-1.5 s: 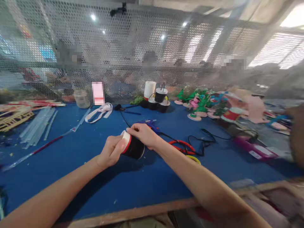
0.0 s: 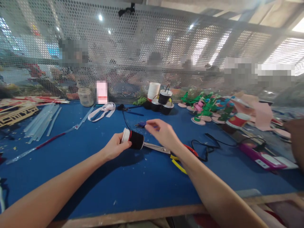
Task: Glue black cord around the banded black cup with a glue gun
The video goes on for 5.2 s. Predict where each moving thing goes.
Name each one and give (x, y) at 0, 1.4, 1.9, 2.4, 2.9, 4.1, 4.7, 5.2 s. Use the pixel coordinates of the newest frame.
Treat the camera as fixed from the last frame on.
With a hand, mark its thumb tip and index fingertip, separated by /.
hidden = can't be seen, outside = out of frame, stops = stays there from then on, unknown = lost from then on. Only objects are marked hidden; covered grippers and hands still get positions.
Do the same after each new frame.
black cup with red and white band: (134, 139) (129, 140) stops
blue glue gun: (143, 126) (157, 121) (149, 136) (146, 141) (145, 142) (150, 131) (150, 130) (150, 132)
left hand: (132, 143)/(133, 142) (126, 134)/(119, 143) (126, 132)/(121, 142) (126, 132)/(123, 142) (126, 132)/(122, 142) (125, 136)/(118, 145) stops
right hand: (145, 126)/(146, 123) (152, 131)/(153, 131) (144, 143)/(149, 148) (143, 146)/(147, 150) (144, 147)/(146, 150) (146, 138)/(157, 149) (146, 138)/(154, 148) (146, 140)/(156, 150)

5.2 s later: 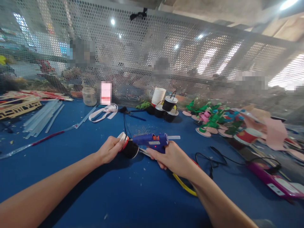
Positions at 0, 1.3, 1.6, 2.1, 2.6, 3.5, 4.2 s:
black cup with red and white band: (129, 147) (129, 147) (129, 147) (129, 147) (128, 147) (137, 158) (133, 162)
blue glue gun: (152, 141) (150, 141) (148, 138) (151, 128) (154, 134) stops
black cord: (124, 122) (124, 122) (124, 122) (124, 122) (124, 122) (128, 123) (130, 128)
left hand: (125, 141)/(116, 151) (125, 140)/(118, 150) (125, 140)/(118, 150) (124, 140)/(117, 150) (125, 142)/(118, 152) (134, 146)/(123, 156) (129, 150)/(123, 160)
right hand: (147, 149)/(157, 161) (147, 147)/(153, 156) (144, 144)/(151, 154) (151, 130)/(153, 136) (130, 126)/(127, 136) (133, 133)/(131, 135) (137, 140)/(140, 145)

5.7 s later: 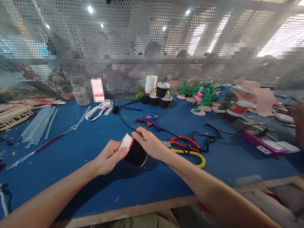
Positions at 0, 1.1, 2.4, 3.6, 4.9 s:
black cup with red and white band: (135, 151) (133, 148) (132, 152) (133, 152) (133, 158)
black cord: (125, 122) (125, 122) (120, 124) (123, 110) (97, 133)
left hand: (128, 148)/(117, 158) (132, 145)/(130, 153) (130, 147)/(126, 153) (130, 151)/(128, 157) (130, 158)/(123, 162)
right hand: (133, 133)/(138, 139) (133, 134)/(136, 138) (129, 138)/(129, 139) (108, 78)/(107, 79) (92, 119)/(92, 116)

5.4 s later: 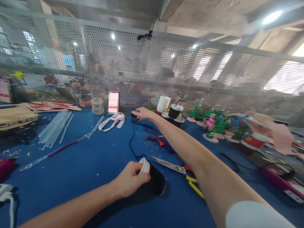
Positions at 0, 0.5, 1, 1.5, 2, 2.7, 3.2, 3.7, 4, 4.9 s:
black cup with red and white band: (154, 178) (151, 167) (156, 176) (161, 186) (149, 162) stops
blue glue gun: (158, 140) (161, 139) (161, 140) (148, 128) (173, 147) (174, 161) (175, 161) (176, 160) (177, 158) (176, 156)
black cord: (133, 136) (143, 134) (143, 134) (142, 155) (141, 132) stops
left hand: (149, 176)/(142, 180) (148, 166)/(144, 172) (150, 173)/(146, 178) (155, 180)/(148, 185) (146, 164)/(139, 171) (145, 162)/(137, 168) (146, 163)/(140, 169) (145, 165)/(138, 171) stops
right hand: (132, 111)/(134, 114) (167, 146)/(166, 142) (161, 149)/(158, 152) (146, 140)/(143, 140) (171, 158)/(172, 161) (172, 168)/(169, 168) (174, 168)/(172, 170) (173, 170)/(173, 173) (173, 167)/(173, 171) (175, 166)/(177, 174)

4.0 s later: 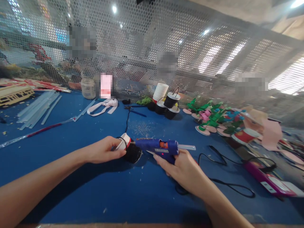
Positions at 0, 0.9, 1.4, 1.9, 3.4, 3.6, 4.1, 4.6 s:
black cup with red and white band: (131, 149) (131, 150) (131, 150) (132, 150) (131, 149) (130, 149) (131, 150) (132, 156)
blue glue gun: (160, 147) (160, 145) (160, 143) (160, 144) (158, 137) (161, 126) (151, 125) (155, 129)
right hand: (154, 155)/(155, 158) (156, 155)/(158, 162) (156, 153)/(160, 162) (155, 152)/(160, 160) (153, 145)/(157, 151) (157, 131)/(162, 136) (153, 126)/(156, 127) (122, 138)/(124, 145)

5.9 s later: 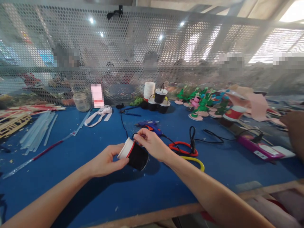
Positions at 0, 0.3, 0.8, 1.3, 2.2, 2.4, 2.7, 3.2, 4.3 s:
black cup with red and white band: (135, 155) (135, 155) (134, 157) (129, 156) (119, 142) (121, 144) (114, 138) (132, 155) (139, 172)
black cord: (123, 124) (124, 124) (124, 126) (121, 127) (119, 123) (119, 123) (119, 123) (120, 128) (118, 139)
left hand: (130, 159)/(131, 163) (130, 159)/(129, 166) (130, 156)/(132, 156) (131, 158)/(130, 159) (118, 140)/(120, 139) (118, 139)/(119, 140) (111, 135)/(111, 135) (130, 157)/(129, 161) (135, 170)/(127, 174)
right hand: (134, 135)/(136, 139) (134, 136)/(136, 142) (133, 139)/(135, 143) (130, 145)/(130, 147) (131, 142)/(137, 146) (129, 148)/(136, 153) (130, 176)/(138, 181) (133, 140)/(126, 141) (134, 130)/(118, 137)

